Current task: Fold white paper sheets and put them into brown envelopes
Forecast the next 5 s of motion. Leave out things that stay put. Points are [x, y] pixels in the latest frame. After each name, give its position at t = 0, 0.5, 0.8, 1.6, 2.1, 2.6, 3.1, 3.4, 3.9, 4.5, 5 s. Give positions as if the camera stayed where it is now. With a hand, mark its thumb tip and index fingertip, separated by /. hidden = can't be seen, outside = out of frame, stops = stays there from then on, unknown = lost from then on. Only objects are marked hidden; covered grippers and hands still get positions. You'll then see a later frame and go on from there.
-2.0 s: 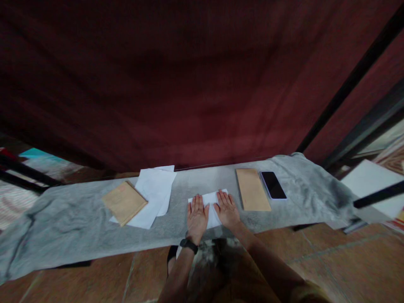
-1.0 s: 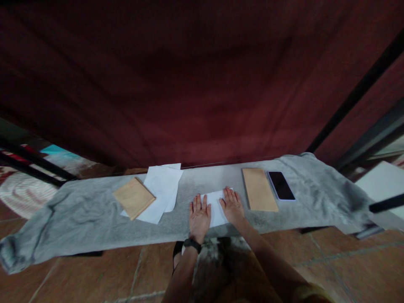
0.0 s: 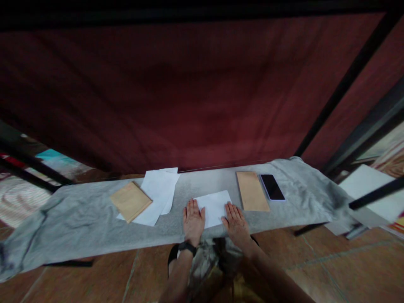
left hand: [202, 210]/[195, 200] [195, 216]/[188, 207] [221, 223]/[217, 209] [204, 226]/[199, 214] [205, 226]/[199, 213] [205, 225]/[199, 213] [208, 222]/[203, 211] [217, 211]/[211, 201] [204, 210]/[197, 200] [221, 232]/[220, 217] [222, 236]/[221, 219]
right hand: [225, 219]/[226, 206] [227, 220]/[230, 205] [227, 220]/[229, 205] [210, 212]/[210, 202] [216, 203]/[217, 194] [224, 205]/[228, 194] [225, 222]/[223, 210] [225, 221]/[223, 210] [225, 222]/[223, 209] [226, 223]/[225, 211] [231, 231]/[229, 215]

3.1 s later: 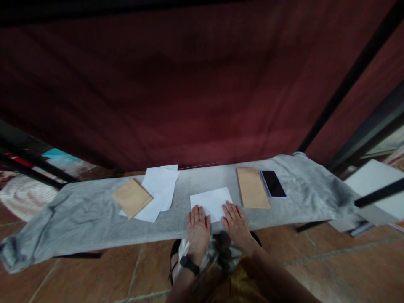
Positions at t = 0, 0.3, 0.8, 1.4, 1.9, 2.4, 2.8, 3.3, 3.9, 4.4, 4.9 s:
left hand: [208, 219]/[203, 208] [216, 208]/[211, 198] [203, 207]/[197, 197] [220, 229]/[219, 214] [221, 233]/[220, 216] [208, 229]/[204, 216] [196, 207]/[195, 205] [196, 218]/[192, 220] [186, 230]/[184, 224] [198, 213]/[197, 216] [200, 213]/[199, 218]
right hand: [224, 219]/[223, 208] [224, 218]/[222, 207] [224, 219]/[222, 206] [226, 220]/[224, 208] [230, 228]/[229, 213] [231, 229]/[230, 213] [232, 228]/[230, 213] [224, 228]/[219, 213] [228, 222]/[221, 219] [228, 213]/[227, 215] [228, 213]/[228, 214]

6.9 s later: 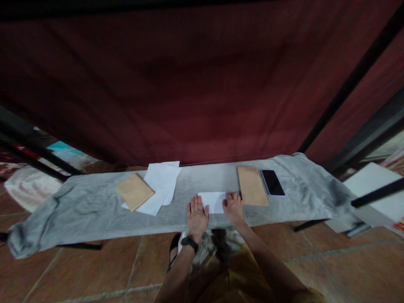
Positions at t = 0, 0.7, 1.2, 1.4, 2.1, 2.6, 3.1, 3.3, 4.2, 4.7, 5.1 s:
folded white paper sheet: [212, 203] [212, 202] [207, 200] [206, 193] [211, 201] [212, 203] [211, 202] [211, 202] [213, 202] [211, 201] [213, 203]
left hand: [205, 207]/[199, 197] [205, 207]/[200, 197] [212, 210]/[209, 197] [199, 200]/[203, 196] [201, 211]/[202, 201] [212, 213]/[212, 203] [210, 218]/[206, 203] [206, 218]/[200, 205] [208, 206]/[204, 195] stops
right hand: [226, 201]/[226, 197] [226, 201]/[224, 197] [216, 203]/[212, 200] [222, 202]/[224, 193] [228, 206]/[225, 197] [224, 206]/[223, 197] [218, 218]/[215, 206] [223, 218]/[220, 205] [221, 213]/[219, 204] [214, 204]/[215, 194] [221, 205]/[224, 193]

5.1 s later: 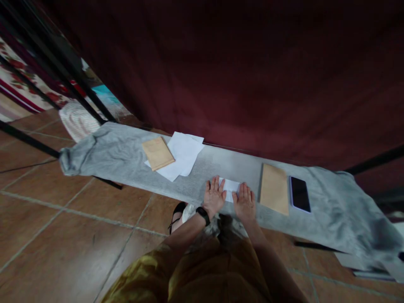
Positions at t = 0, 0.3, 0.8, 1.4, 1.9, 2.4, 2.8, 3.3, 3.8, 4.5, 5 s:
folded white paper sheet: [228, 189] [229, 190] [228, 188] [227, 189] [226, 188] [226, 187] [226, 189] [225, 189] [224, 190] [236, 179] [227, 187]
left hand: [224, 192]/[223, 180] [224, 192]/[223, 181] [223, 191]/[222, 180] [214, 192]/[212, 181] [235, 198]/[234, 187] [224, 192]/[224, 181] [221, 190]/[219, 179] [214, 188]/[213, 180] unknown
right hand: [235, 194]/[242, 184] [238, 196]/[245, 186] [226, 199]/[228, 189] [235, 204]/[240, 192] [237, 204]/[238, 193] [229, 192]/[231, 184] [233, 193]/[237, 183] [235, 194]/[241, 185] [236, 195]/[240, 185] [242, 185]/[232, 180] [243, 196]/[243, 187]

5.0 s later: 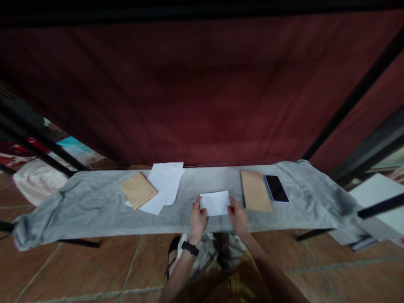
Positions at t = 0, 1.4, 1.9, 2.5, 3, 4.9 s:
right hand: [231, 207]/[229, 198] [222, 207]/[219, 201] [216, 206]/[216, 198] [223, 206]/[226, 196] [224, 215]/[221, 205] unknown

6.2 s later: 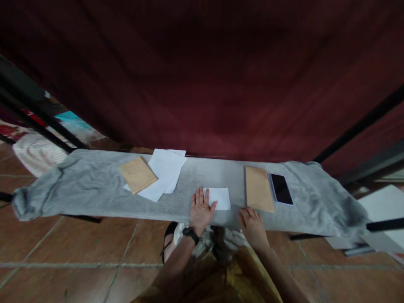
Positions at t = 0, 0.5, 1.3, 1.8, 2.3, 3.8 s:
left hand: [215, 203]/[207, 190] [215, 203]/[207, 191] [212, 202]/[207, 191] [219, 207]/[216, 194] [216, 209]/[212, 195] [206, 206]/[201, 195]
right hand: [240, 213]/[237, 211] [227, 205]/[226, 196] [225, 204]/[226, 193] stops

